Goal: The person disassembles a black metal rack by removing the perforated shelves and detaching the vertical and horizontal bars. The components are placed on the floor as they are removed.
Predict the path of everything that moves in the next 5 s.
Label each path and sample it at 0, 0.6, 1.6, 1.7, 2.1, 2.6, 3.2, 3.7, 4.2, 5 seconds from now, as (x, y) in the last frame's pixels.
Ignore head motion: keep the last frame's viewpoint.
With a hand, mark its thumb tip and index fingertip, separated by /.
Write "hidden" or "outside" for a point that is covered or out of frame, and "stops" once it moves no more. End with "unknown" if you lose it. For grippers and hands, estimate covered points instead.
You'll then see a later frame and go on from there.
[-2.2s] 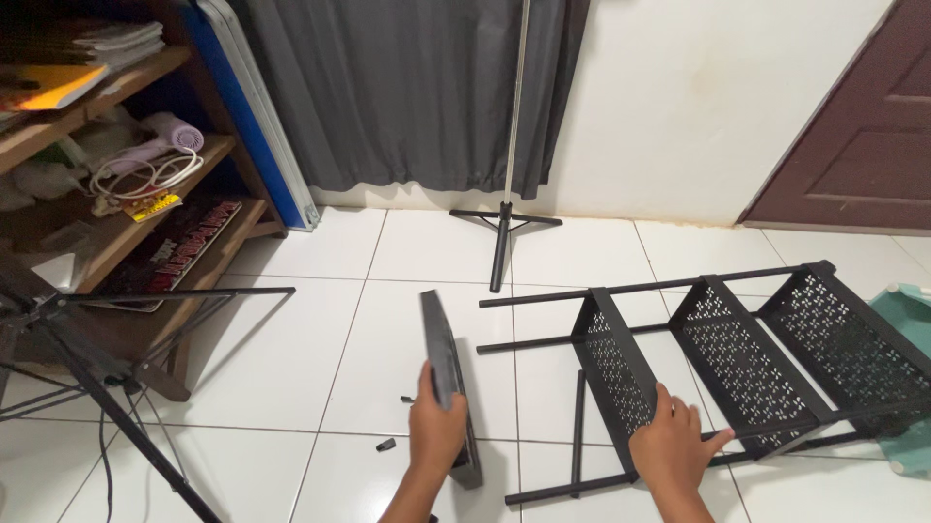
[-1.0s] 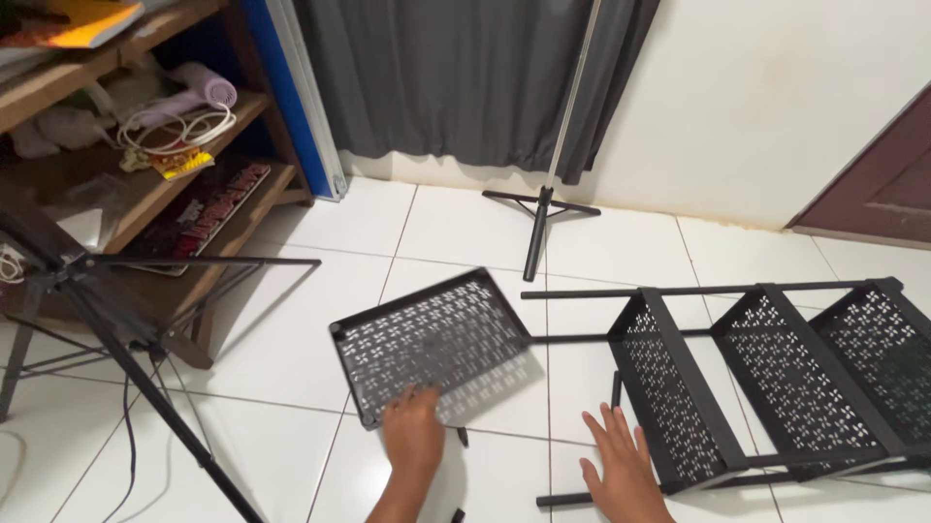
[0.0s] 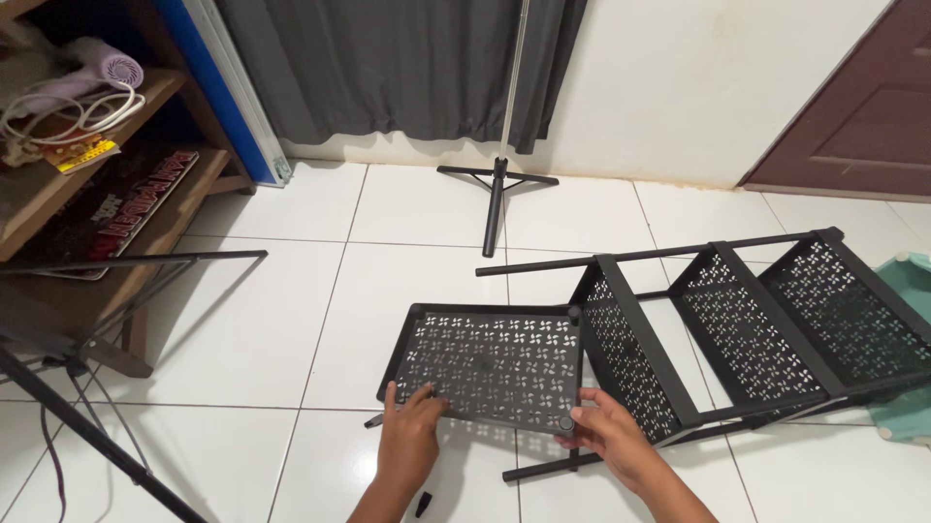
black perforated tray: (487, 366) (496, 328) (491, 349) (491, 356) (487, 360) (423, 373) (414, 368) stops
black rod: (572, 394) (572, 394) (572, 394) (572, 394) (572, 394) (572, 394) (572, 394) (571, 394) (545, 391) (543, 377)
small black plastic hook: (397, 376) (397, 376) (397, 376) (397, 376) (397, 376) (364, 395) hidden hidden hidden hidden
small black plastic hook: (419, 423) (419, 423) (419, 423) (419, 423) (419, 423) (419, 423) (395, 431) (402, 429) (407, 432) hidden
left hand: (425, 415)/(445, 410) (540, 457)/(532, 438) (430, 493)/(399, 454) (432, 502)/(417, 468) (381, 414)/(382, 399) (373, 409)/(353, 391) (390, 426)/(377, 408) (402, 433)/(400, 423) (412, 434)/(409, 429) (389, 410)/(388, 381)
right hand: (575, 407)/(567, 397) (551, 437)/(557, 404) (539, 442)/(552, 416) (537, 445)/(549, 421) (527, 439)/(537, 423) (460, 449)/(463, 445) (488, 447)/(490, 426) (557, 433)/(568, 411) (563, 435)/(557, 419) (560, 429)/(558, 418)

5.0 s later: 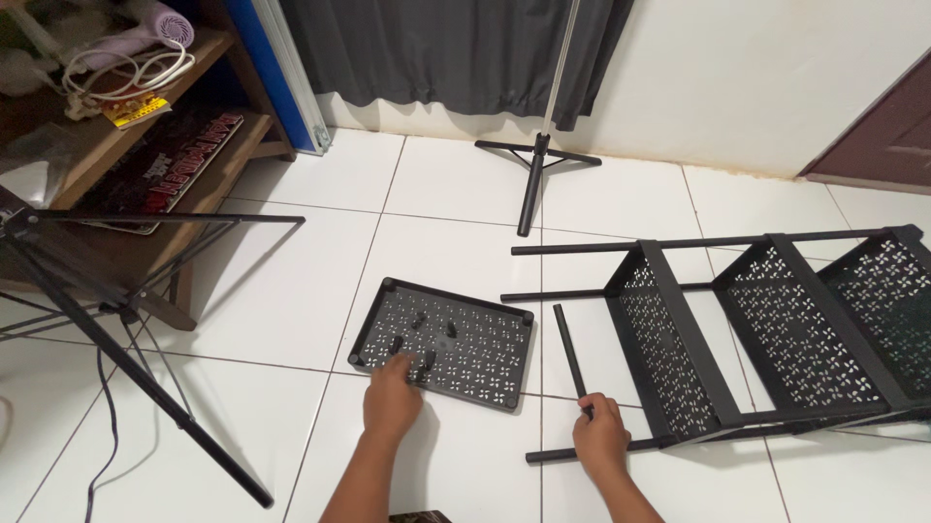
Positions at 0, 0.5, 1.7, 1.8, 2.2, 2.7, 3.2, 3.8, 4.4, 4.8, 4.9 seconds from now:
black perforated tray: (442, 343) (434, 338) (403, 341) (404, 341) (401, 339) (394, 337) stops
black tiered rack: (793, 330) (793, 330) (793, 330) (793, 330) (793, 330) (793, 330) (806, 347) (802, 352) (824, 338) (849, 358) (847, 361)
black rod: (573, 363) (572, 365) (562, 371) (562, 373) (504, 385) (487, 378) (483, 375) (469, 334) stops
black rod: (573, 248) (573, 248) (573, 248) (573, 248) (573, 248) (573, 248) (573, 248) (573, 248) (573, 248) (587, 264) (583, 270)
black rod: (570, 453) (570, 453) (570, 453) (570, 453) (570, 453) (570, 453) (570, 453) (587, 467) (563, 386) (561, 327) (561, 327)
left hand: (415, 384)/(414, 355) (415, 378)/(418, 373) (407, 387)/(403, 379) (412, 388)/(407, 384) (410, 386)/(397, 379) (485, 435)/(464, 417) (451, 423)/(443, 398) (500, 464)/(504, 453) (513, 406)/(510, 379) (644, 327)/(648, 278) (648, 319)/(650, 269)
right hand: (584, 418)/(583, 406) (586, 418)/(583, 408) (582, 415)/(578, 412) (580, 415)/(576, 412) (524, 432)/(519, 408) (556, 433)/(553, 419) (660, 396)/(680, 359) (668, 389)/(695, 380) (650, 392)/(671, 386) (616, 410)/(658, 384) (612, 412)/(655, 379)

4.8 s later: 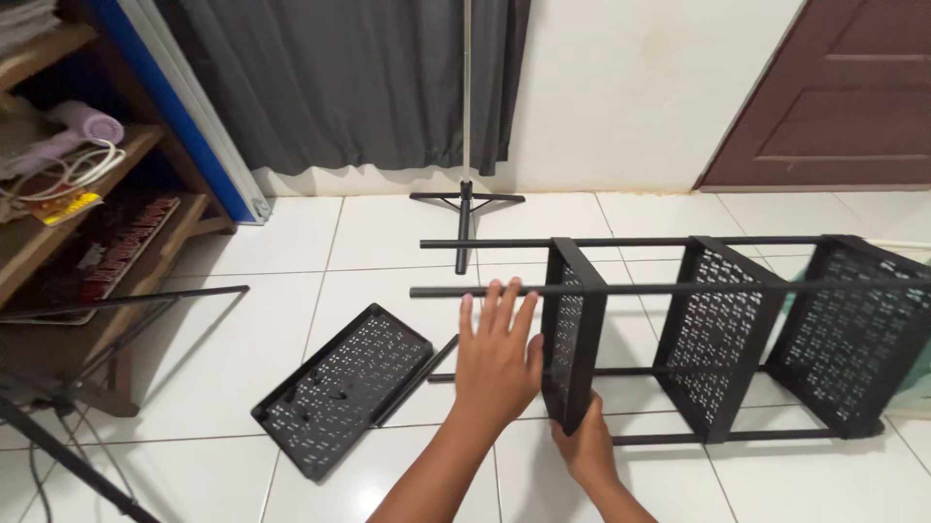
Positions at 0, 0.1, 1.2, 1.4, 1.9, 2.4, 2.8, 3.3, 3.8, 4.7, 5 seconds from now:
black tiered rack: (713, 337) (713, 340) (730, 370) (727, 365) (724, 339) (722, 337) (715, 333) stops
black rod: (416, 381) (416, 381) (416, 381) (416, 381) (416, 381) (416, 381) (416, 381) (416, 381) (416, 381) (308, 388) (318, 390)
black rod: (487, 292) (486, 298) (480, 381) (480, 381) (420, 382) (397, 374) (352, 385) (340, 394) (323, 408) (314, 401) (318, 398)
left hand: (535, 339)/(529, 297) (538, 331)/(531, 288) (583, 390)/(573, 381) (583, 388)/(571, 382) (533, 367)/(502, 363) (430, 426)/(433, 424) (365, 439)/(368, 435) (368, 459)/(371, 429) (379, 441)/(378, 421) (336, 444)/(322, 450) (344, 452)/(338, 456)
right hand: (552, 421)/(585, 390) (549, 424)/(582, 386) (579, 404)/(564, 349) (575, 401)/(565, 357) (590, 378)/(587, 342) stops

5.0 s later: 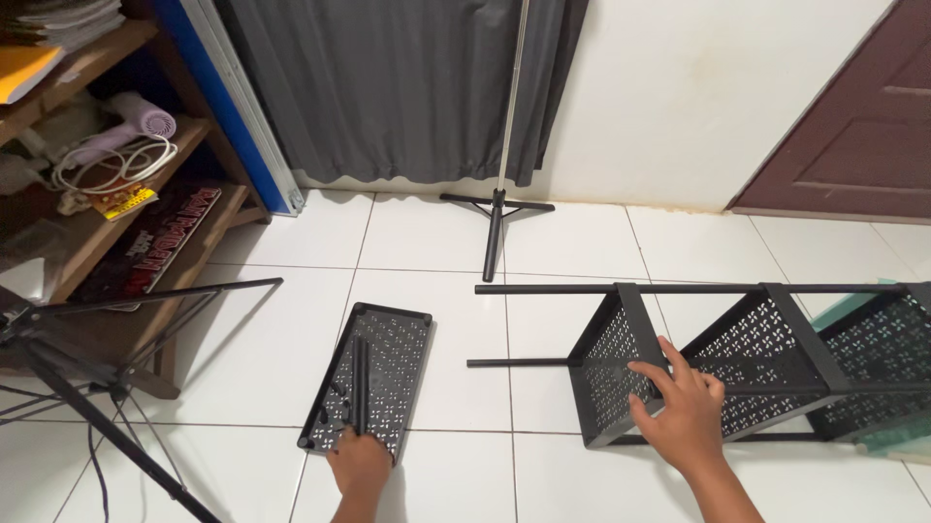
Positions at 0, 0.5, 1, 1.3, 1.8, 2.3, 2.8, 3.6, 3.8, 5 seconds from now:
black tiered rack: (759, 365) (752, 361) (745, 360) (748, 365) (746, 363) (740, 364) (743, 366) (738, 358) (734, 358) (666, 363)
black rod: (543, 289) (543, 289) (521, 315) (515, 325) (508, 323) (506, 326) (509, 324) (383, 386) stops
left hand: (377, 445)/(370, 448) (380, 415)/(346, 394) (552, 338)/(545, 304) (580, 326)/(574, 317) (574, 317)/(567, 316) (573, 322)/(565, 320) (573, 320)/(566, 321) (428, 359)/(439, 340) (414, 370)/(416, 341) (503, 312)/(478, 303)
right hand: (631, 399)/(631, 368) (632, 405)/(628, 375) (634, 418)/(624, 389) (630, 409)/(632, 399) (634, 406)/(624, 392) (625, 379)/(602, 315) (626, 375)/(603, 314) (623, 382)/(600, 316) (621, 382)/(601, 314) (582, 473)/(612, 435)

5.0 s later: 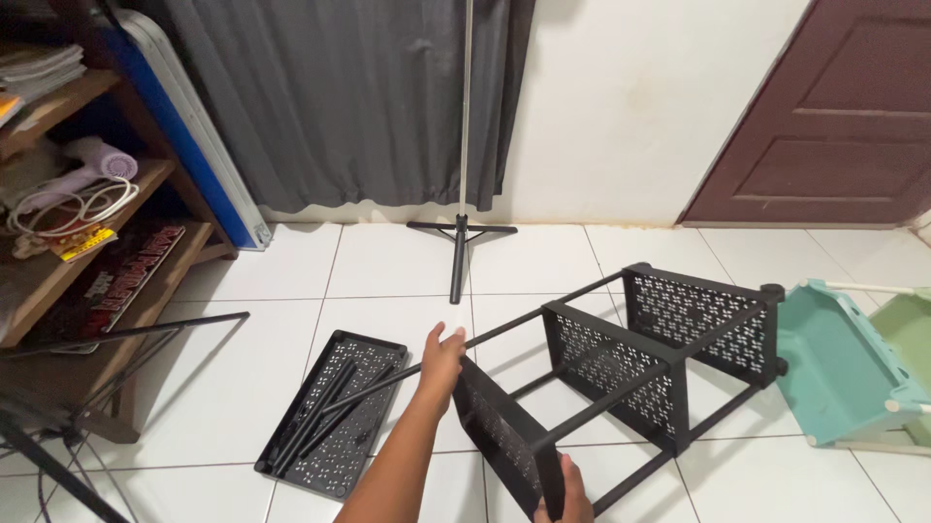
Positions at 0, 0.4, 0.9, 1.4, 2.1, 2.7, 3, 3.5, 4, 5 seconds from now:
black tiered rack: (618, 375) (614, 387) (629, 411) (648, 420) (645, 403) (649, 404) (648, 403) (647, 403) (631, 382) (624, 373)
black rod: (390, 381) (390, 381) (390, 381) (424, 357) (404, 420) (398, 456) (396, 456) (395, 456) (397, 442) (387, 434)
left hand: (461, 334)/(440, 327) (491, 379)/(479, 377) (507, 416)/(498, 403) (464, 359)/(459, 328) (475, 372)/(455, 368) (492, 395)/(477, 390) (492, 396)/(473, 396) (488, 403)/(479, 392) (481, 410)/(475, 402) (484, 415)/(479, 407)
right hand: (546, 490)/(573, 449) (526, 487)/(541, 455) (497, 452)/(522, 388) (513, 465)/(525, 404) (510, 438)/(535, 396) (487, 421)/(502, 354) (486, 423)/(504, 361) (487, 423)/(504, 369) (488, 426)/(500, 376) (494, 423)/(502, 379)

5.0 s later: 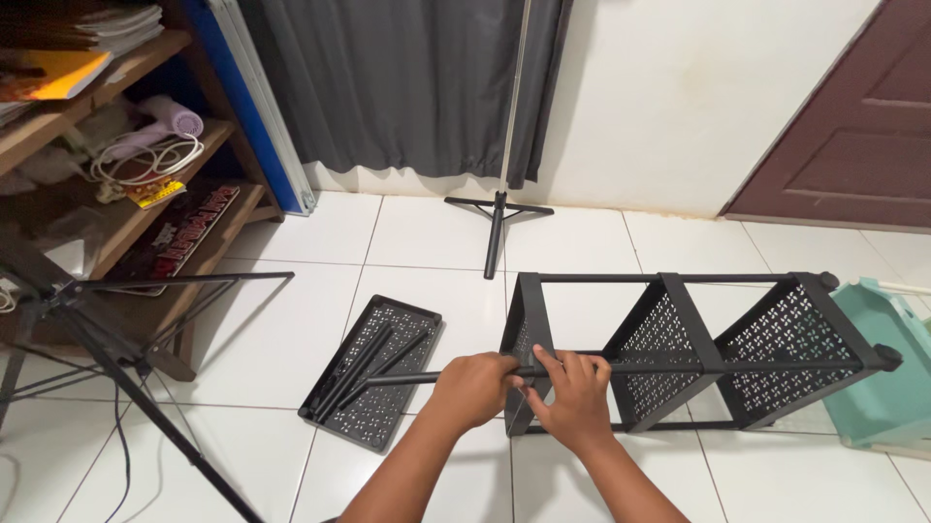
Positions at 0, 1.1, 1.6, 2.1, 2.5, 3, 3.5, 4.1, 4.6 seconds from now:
black rod: (438, 376) (404, 373) (396, 380) stops
left hand: (518, 379)/(512, 372) (463, 369)/(460, 361) (416, 367)/(399, 336) (453, 377)/(443, 355) (554, 372)/(545, 331) (549, 390)/(559, 346) (545, 386)/(555, 349) (542, 387)/(542, 329) (544, 388)/(537, 333)
right hand: (526, 390)/(537, 348) (524, 385)/(539, 347) (522, 384)/(537, 346) (523, 382)/(540, 343) (554, 385)/(557, 341) (568, 377)/(563, 376) (559, 373)/(561, 370) (606, 370)/(599, 366) (558, 379)/(553, 373)

